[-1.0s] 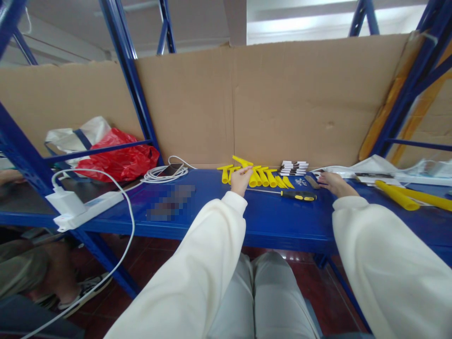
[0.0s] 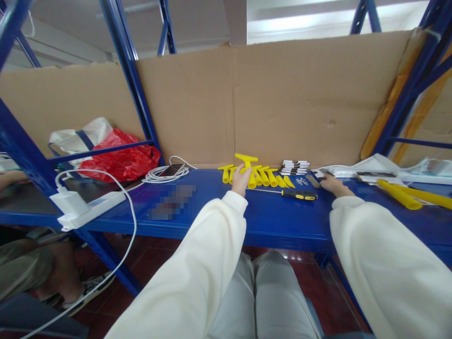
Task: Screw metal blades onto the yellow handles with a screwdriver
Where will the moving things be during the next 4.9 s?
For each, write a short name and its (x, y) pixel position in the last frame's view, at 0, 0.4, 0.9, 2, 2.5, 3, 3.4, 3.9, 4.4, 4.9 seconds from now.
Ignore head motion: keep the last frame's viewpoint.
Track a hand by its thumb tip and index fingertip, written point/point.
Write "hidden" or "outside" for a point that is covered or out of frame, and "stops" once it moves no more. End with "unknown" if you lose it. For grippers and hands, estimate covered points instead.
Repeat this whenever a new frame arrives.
yellow T-shaped scraper handle: (248, 168) (246, 169) (245, 171) (250, 187) (248, 191) (248, 193) (246, 195) stops
black and yellow screwdriver: (291, 195) (291, 195) (290, 193) (293, 181) (299, 172) stops
left hand: (251, 169)/(245, 163) (251, 174)/(249, 167) (251, 169)/(249, 167) (253, 170)/(254, 171) (252, 177)/(255, 177) (255, 176)/(258, 180) (250, 179)/(254, 183) stops
right hand: (312, 180)/(316, 175) (308, 168)/(305, 168) (281, 193)/(289, 192) (296, 184)/(292, 180) (305, 171)/(302, 166) (309, 170)/(306, 164) stops

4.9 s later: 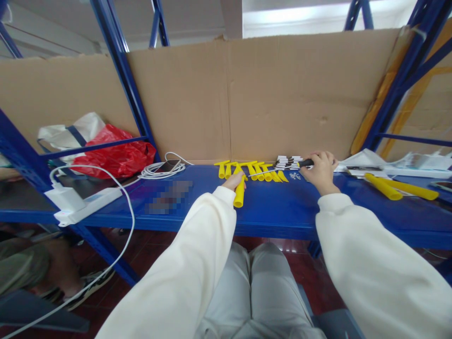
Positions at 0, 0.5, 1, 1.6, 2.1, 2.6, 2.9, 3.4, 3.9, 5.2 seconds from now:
left hand: (244, 173)/(248, 177) (244, 174)/(249, 177) (243, 174)/(248, 179) (243, 174)/(248, 183) (244, 175)/(249, 180) (246, 179)/(247, 179) (246, 187)/(246, 179) (245, 188)/(245, 179) (245, 188)/(244, 179) (248, 186)/(247, 179)
right hand: (301, 165)/(301, 162) (301, 166)/(301, 162) (302, 166)/(301, 162) (304, 165)/(300, 159) (302, 168)/(304, 162) (302, 171)/(304, 165) (304, 173)/(301, 167) stops

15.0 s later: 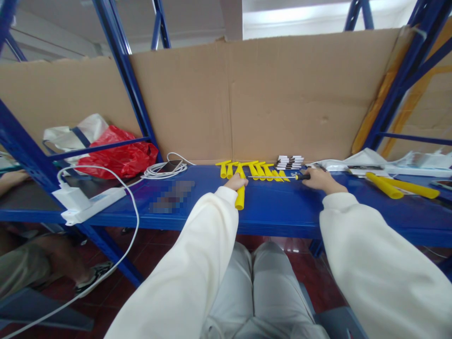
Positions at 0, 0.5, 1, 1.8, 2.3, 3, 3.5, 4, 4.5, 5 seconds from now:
yellow T-shaped scraper handle: (241, 188) (241, 189) (252, 189) (270, 190) (269, 190) (275, 188) (289, 182) (283, 182) (263, 177) (239, 180)
black and yellow screwdriver: (297, 177) (297, 176) (283, 181) stops
right hand: (304, 181)/(301, 177) (306, 180)/(302, 177) (291, 185)/(286, 182) (279, 173)/(278, 174) (284, 172)/(284, 173) (305, 178)/(301, 180) (305, 174)/(300, 174) (301, 174)/(296, 177) (298, 176)/(295, 178) unknown

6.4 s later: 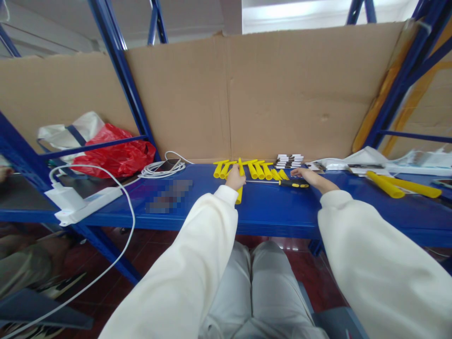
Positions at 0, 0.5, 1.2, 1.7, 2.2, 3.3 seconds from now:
black and yellow screwdriver: (282, 184) (282, 184) (282, 183) (288, 176) (301, 162) (299, 164)
right hand: (290, 171)/(290, 173) (290, 172)/(290, 174) (291, 181)/(288, 182) (297, 178)/(294, 175) (309, 162)/(307, 160) (305, 167)/(303, 162)

